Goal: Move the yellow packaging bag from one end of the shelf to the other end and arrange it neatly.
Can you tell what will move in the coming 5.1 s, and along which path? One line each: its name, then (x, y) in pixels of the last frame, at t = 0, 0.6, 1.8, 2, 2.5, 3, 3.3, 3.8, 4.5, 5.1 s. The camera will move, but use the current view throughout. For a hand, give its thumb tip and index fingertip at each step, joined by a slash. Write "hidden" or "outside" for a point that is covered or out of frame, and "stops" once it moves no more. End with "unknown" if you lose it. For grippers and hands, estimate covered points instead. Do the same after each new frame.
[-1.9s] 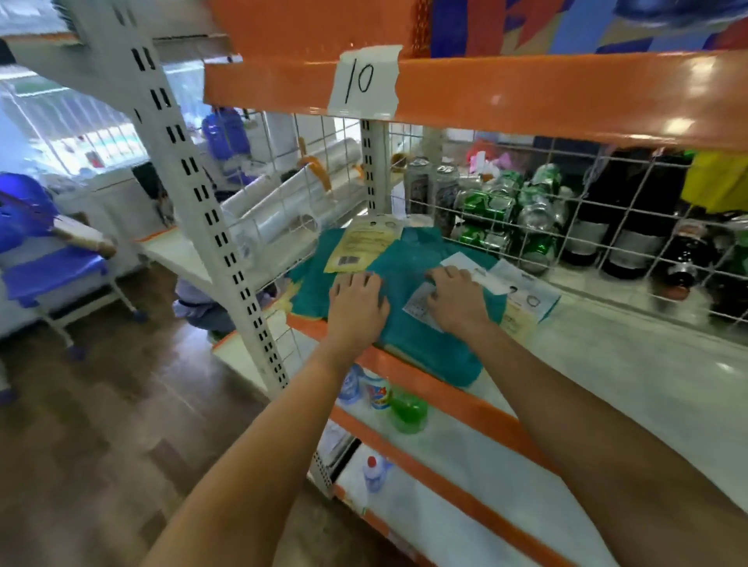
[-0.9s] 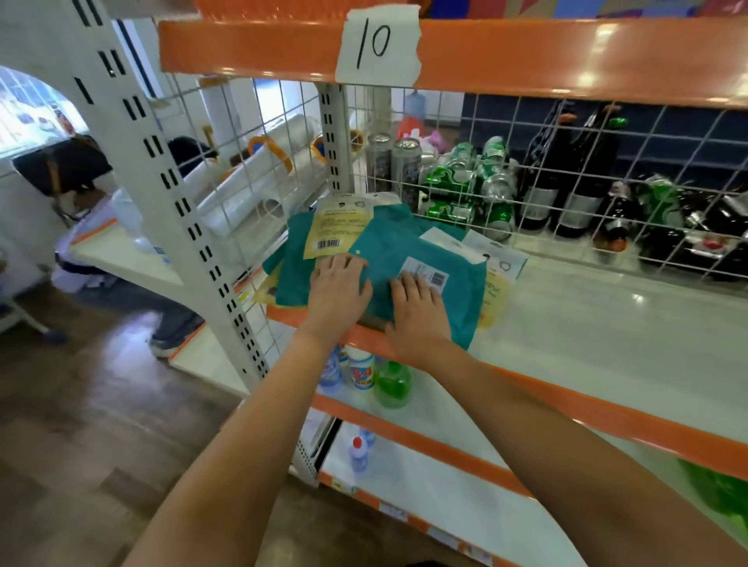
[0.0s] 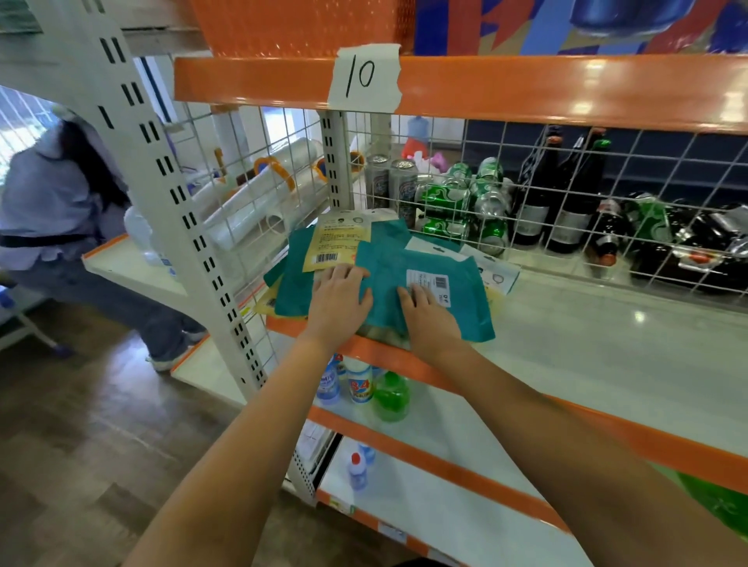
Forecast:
teal cartoon packaging bag: (430, 284) (446, 238) (743, 402) outside outside hidden hidden hidden hidden hidden
left hand: (368, 286)/(364, 271) (374, 274)/(366, 258) (604, 319)/(606, 309) (676, 365)/(678, 354) outside unknown
right hand: (409, 324)/(402, 281) (464, 243)/(465, 236) outside outside outside unknown

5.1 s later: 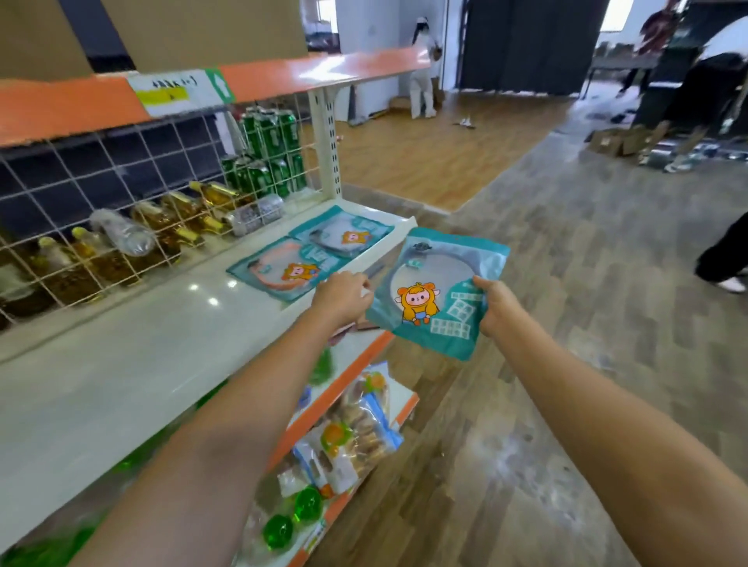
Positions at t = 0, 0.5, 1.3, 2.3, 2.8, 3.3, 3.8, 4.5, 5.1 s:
teal cartoon packaging bag: (438, 292) (350, 268) (270, 269) (221, 285) (221, 300) (222, 308) stops
left hand: (368, 290)/(364, 282) (290, 276)/(282, 276) (219, 296)/(211, 303) (172, 299)/(174, 301) (178, 320)/(175, 324) (173, 332)/(170, 337) (174, 333)/(159, 341) (204, 328)/(183, 321) (56, 523)/outside
right hand: (462, 281)/(464, 287) (373, 252)/(377, 259) (283, 248)/(285, 250) (295, 241)/(287, 249) (294, 250)/(290, 252) (286, 251)/(281, 254) (289, 262)/(278, 260) (238, 294)/(226, 286) (84, 453)/(51, 453)

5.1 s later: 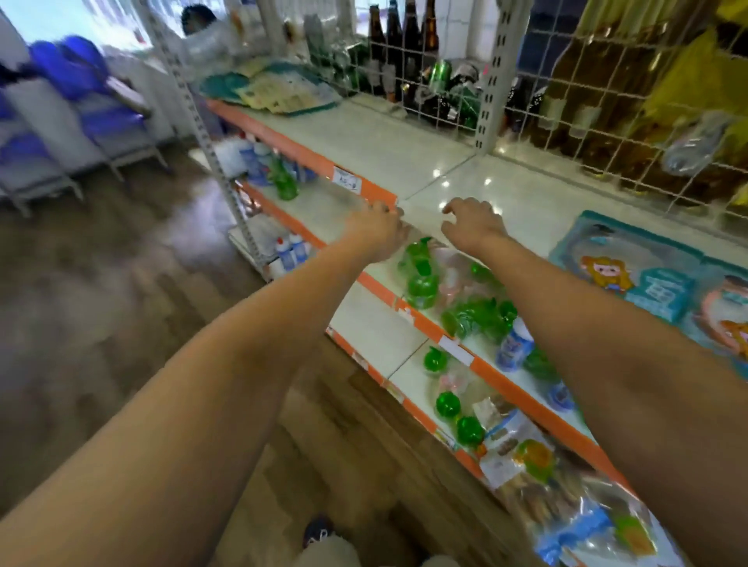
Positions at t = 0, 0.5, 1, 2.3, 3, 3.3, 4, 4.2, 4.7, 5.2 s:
left hand: (406, 225)/(397, 210) (208, 177)/(200, 173) (163, 177)/(159, 171) (181, 105)/(181, 104) (219, 71)/(220, 73) (229, 60)/(230, 60) (238, 70)/(243, 66) stops
right hand: (446, 219)/(446, 206) (248, 176)/(258, 170) (218, 191)/(226, 179) (223, 113)/(232, 111) (256, 70)/(262, 77) (261, 68)/(259, 69) (255, 64)/(261, 68) (251, 63)/(260, 68) (250, 70)/(260, 75) (257, 62)/(264, 70)

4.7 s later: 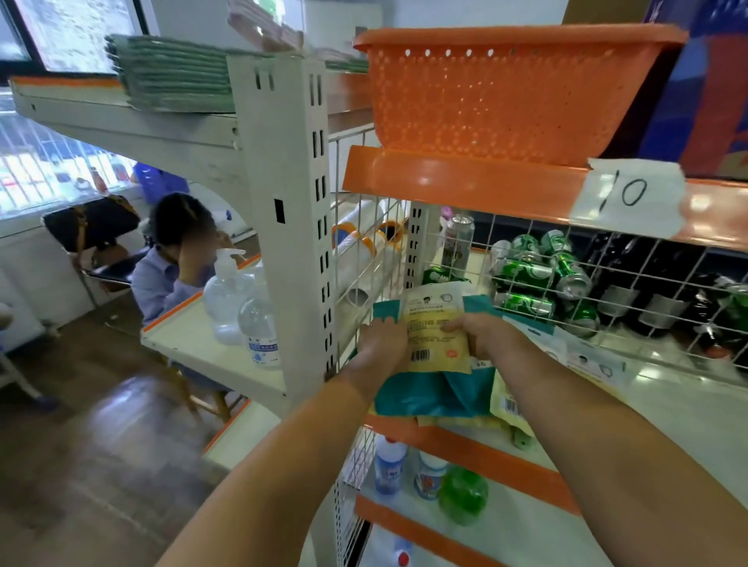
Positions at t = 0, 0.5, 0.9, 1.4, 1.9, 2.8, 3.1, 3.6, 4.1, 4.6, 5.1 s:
yellow packaging bag: (434, 329) (435, 327) (480, 331) (579, 369) outside hidden hidden hidden hidden hidden hidden
left hand: (399, 338)/(396, 327) (402, 338)/(397, 327) (422, 323)/(414, 318) (528, 337)/(522, 330) (685, 438)/(676, 435) outside unknown
right hand: (440, 334)/(442, 330) (446, 315)/(443, 319) (495, 320)/(491, 320) (602, 358)/(601, 368) outside unknown

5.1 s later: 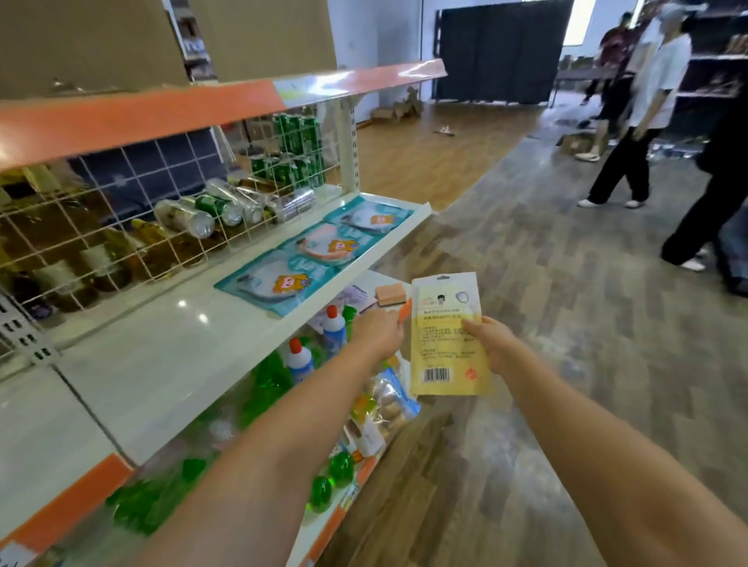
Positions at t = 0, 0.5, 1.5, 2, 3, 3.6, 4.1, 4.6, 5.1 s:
yellow packaging bag: (448, 334) (399, 284) (323, 258) (276, 278) (252, 287) (238, 271) (234, 269) (236, 256) (247, 276)
left hand: (397, 319)/(390, 323) (358, 272)/(353, 274) (269, 266)/(263, 273) (215, 296)/(212, 306) (204, 282)/(200, 290) (198, 276)/(191, 284) (192, 257)/(181, 268) (168, 291)/(175, 294) (200, 313)/(185, 317)
right hand: (459, 325)/(456, 323) (408, 275)/(406, 275) (322, 253)/(318, 256) (266, 278)/(258, 281) (253, 282)/(248, 282) (251, 314)/(232, 278) (268, 278)/(254, 277) (254, 278)/(245, 278) (260, 301)/(254, 301)

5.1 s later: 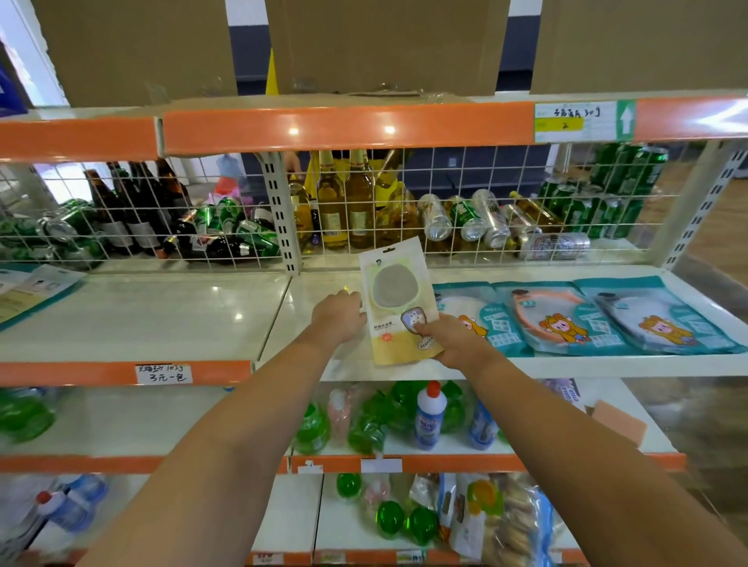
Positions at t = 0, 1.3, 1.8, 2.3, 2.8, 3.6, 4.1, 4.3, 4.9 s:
yellow packaging bag: (400, 302) (381, 307) (390, 317) (390, 322) (388, 322) (388, 322) (388, 322) hidden hidden
left hand: (361, 306)/(354, 301) (360, 298)/(356, 297) (370, 309)/(371, 308) (358, 316)/(361, 314) (372, 312)/(363, 301) (274, 339)/(264, 325) (120, 438)/(91, 426) (2, 487)/outside outside
right hand: (411, 329)/(411, 324) (452, 306)/(446, 309) (451, 314)/(441, 306) (448, 316)/(442, 306) (436, 328)/(438, 316) (298, 326)/(299, 311) (153, 410)/(150, 392) (56, 445)/(56, 421) outside

